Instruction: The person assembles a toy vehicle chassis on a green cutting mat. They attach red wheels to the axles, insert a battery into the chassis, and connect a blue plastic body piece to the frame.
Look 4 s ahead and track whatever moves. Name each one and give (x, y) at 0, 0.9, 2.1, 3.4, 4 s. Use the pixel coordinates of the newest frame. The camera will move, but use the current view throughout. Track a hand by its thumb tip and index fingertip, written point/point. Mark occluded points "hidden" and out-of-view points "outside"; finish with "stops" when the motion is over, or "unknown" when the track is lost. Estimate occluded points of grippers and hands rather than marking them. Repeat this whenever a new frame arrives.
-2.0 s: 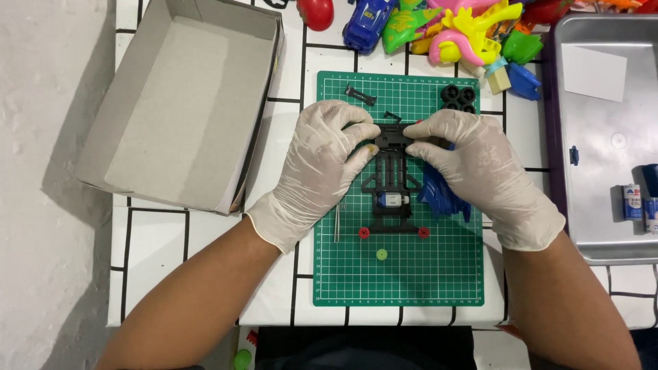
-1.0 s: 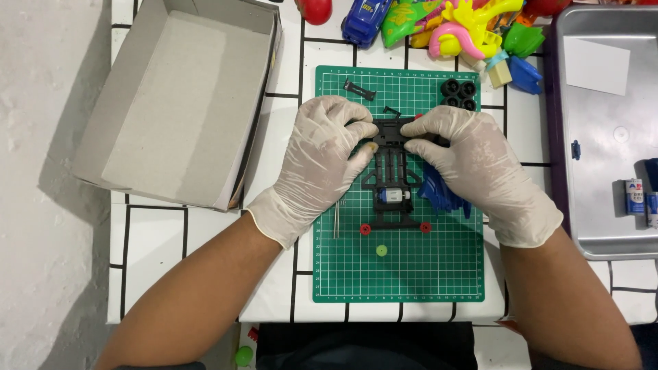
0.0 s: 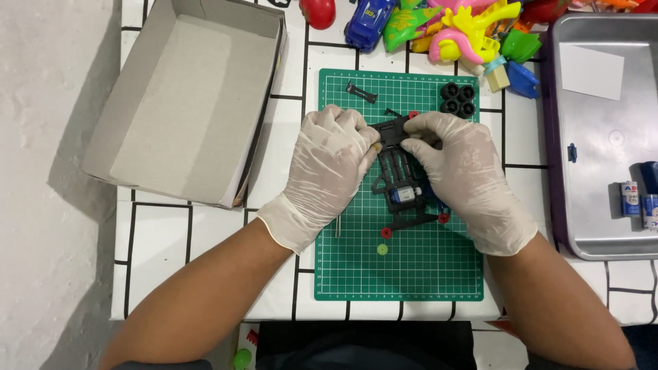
black toy car chassis with motor: (399, 173) (394, 170) (379, 161) (384, 150) (381, 154)
small red roller wheel: (413, 115) (411, 107) (425, 103) (449, 127) (404, 146)
small red roller wheel: (387, 232) (376, 230) (342, 217) (353, 220) (353, 220)
small red roller wheel: (443, 218) (439, 220) (404, 215) (384, 218) (384, 218)
left hand: (377, 145)/(370, 146) (367, 141)/(355, 106) (372, 126)/(372, 129) (371, 119)/(369, 114) (363, 118)/(363, 111)
right hand: (406, 141)/(405, 128) (392, 141)/(404, 127) (400, 130)/(403, 117) (416, 110)/(409, 99) (430, 114)/(419, 96)

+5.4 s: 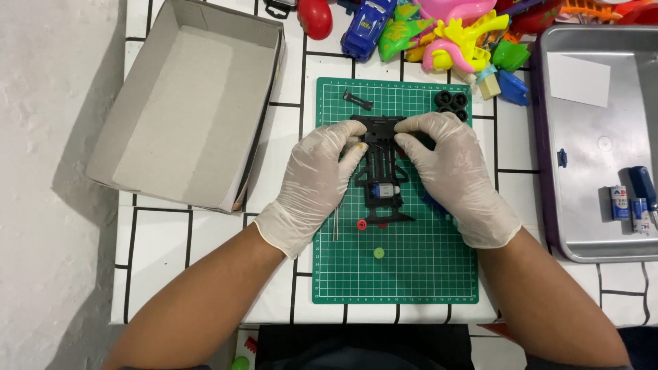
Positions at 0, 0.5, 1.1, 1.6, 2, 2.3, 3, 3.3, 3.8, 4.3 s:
small red roller wheel: (401, 151) (401, 151) (401, 151) (401, 151) (401, 151) (401, 151) (400, 151) (405, 153) (408, 127) (404, 127)
left hand: (362, 146)/(365, 130) (360, 143)/(366, 131) (362, 147)/(369, 132) (361, 147)/(369, 136) (359, 151)/(367, 139) (357, 148)/(367, 138) (367, 155)/(375, 139) stops
right hand: (392, 138)/(396, 127) (386, 159)/(380, 135) (385, 154)/(380, 138) (388, 151)/(378, 138) (419, 128)/(403, 109) (422, 122)/(390, 115) (406, 156)/(405, 146) (410, 157)/(410, 148) (409, 133)/(405, 115) (406, 131)/(402, 116)

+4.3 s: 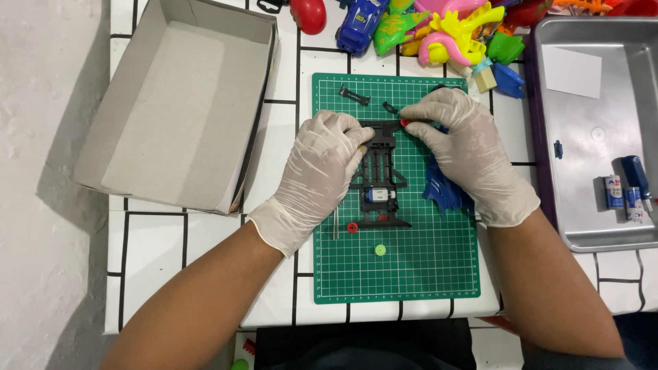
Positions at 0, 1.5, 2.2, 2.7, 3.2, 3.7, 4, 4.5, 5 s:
small red roller wheel: hidden (347, 146) (352, 141) (356, 132) (348, 122) (347, 123) (346, 124) (349, 123) (356, 120)
left hand: (362, 146)/(372, 137) (349, 147)/(346, 138) (350, 144)/(352, 140) (357, 137)/(354, 116) (342, 131)/(336, 124) (342, 129)/(336, 121) (334, 119)/(329, 87) (372, 164)/(344, 83) (379, 158)/(359, 98)
right hand: (405, 126)/(401, 112) (425, 116)/(422, 101) (390, 137)/(386, 119) (363, 135)/(356, 122) (350, 127)/(341, 113) (349, 126)/(340, 114) (350, 125)/(339, 115) (351, 131)/(348, 115) (392, 143)/(385, 124)

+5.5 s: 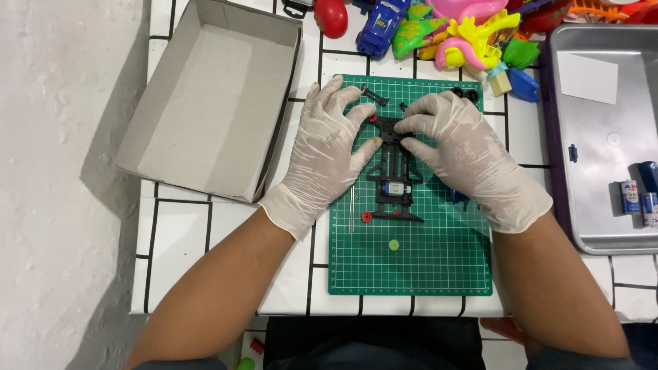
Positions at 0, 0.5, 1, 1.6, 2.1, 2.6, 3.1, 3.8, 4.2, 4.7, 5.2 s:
tiny metal screw: hidden hidden hidden hidden hidden (393, 132) (394, 130) (393, 122) (396, 133) (398, 134) (434, 112)
left hand: (378, 139)/(373, 109) (366, 123)/(371, 115) (368, 125)/(372, 111) (358, 103)/(358, 86) (356, 104)/(357, 86) (381, 118)/(383, 109) (391, 125)/(392, 123) (387, 117)/(388, 114) (388, 130)/(394, 126) (394, 132)/(398, 129) (413, 159)/(407, 110)
right hand: (402, 142)/(398, 128) (401, 145)/(396, 128) (398, 143)/(396, 129) (362, 199)/(363, 197) (356, 200)/(361, 195) (397, 134)/(398, 127) (395, 131)/(397, 124) (402, 125)/(405, 113) (394, 132)/(400, 129) (397, 132)/(400, 130) (437, 108)/(438, 107)

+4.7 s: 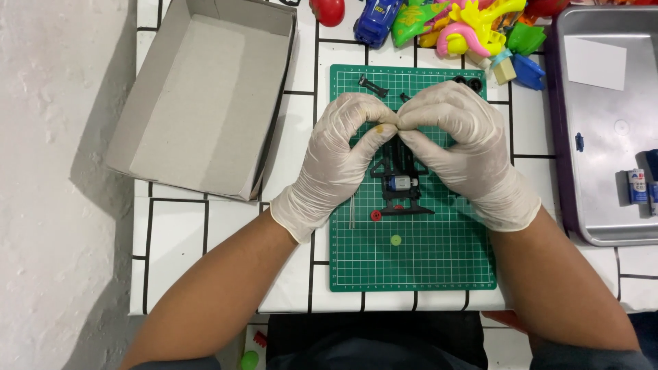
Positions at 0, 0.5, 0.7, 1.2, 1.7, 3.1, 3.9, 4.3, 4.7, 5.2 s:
tiny metal screw: (397, 126) (434, 102) (431, 105) (426, 107) (425, 109) hidden (424, 110) hidden hidden hidden
left hand: (393, 125)/(397, 121) (413, 152)/(406, 101) (416, 173)/(412, 112) (412, 149)/(417, 121) (410, 148)/(419, 121) (409, 147)/(421, 121) (408, 145)/(419, 122) (408, 145)/(420, 122) (408, 147)/(420, 121) (391, 111)/(401, 75)
right hand: (396, 125)/(400, 122) (437, 98)/(439, 97) (434, 103)/(439, 104) (426, 104)/(429, 103) (427, 106)/(430, 107) (426, 106)/(431, 106) (437, 108)/(432, 100) (428, 109)/(431, 106) (428, 109)/(434, 107) (401, 165)/(402, 162)

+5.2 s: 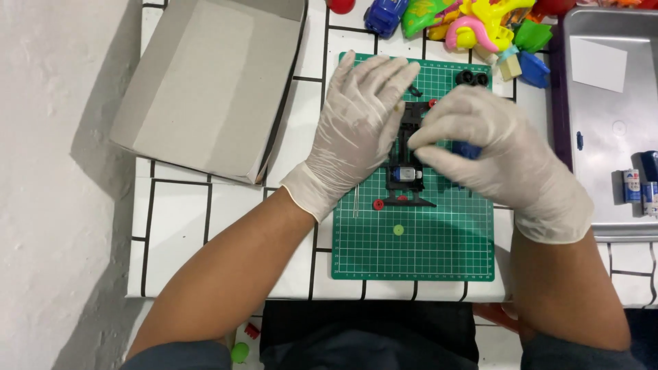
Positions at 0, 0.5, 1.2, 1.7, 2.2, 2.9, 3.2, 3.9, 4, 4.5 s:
left hand: (403, 98)/(416, 63) (365, 75)/(367, 40) (362, 79)/(372, 62) (377, 114)/(365, 94) (373, 109)/(370, 98) (379, 106)/(373, 97) stops
right hand: (412, 151)/(414, 148) (362, 182)/(360, 176) (393, 119)/(398, 115) (380, 94)/(379, 93) (381, 89)/(383, 87) (381, 89)/(384, 86) (380, 90)/(384, 86) stops

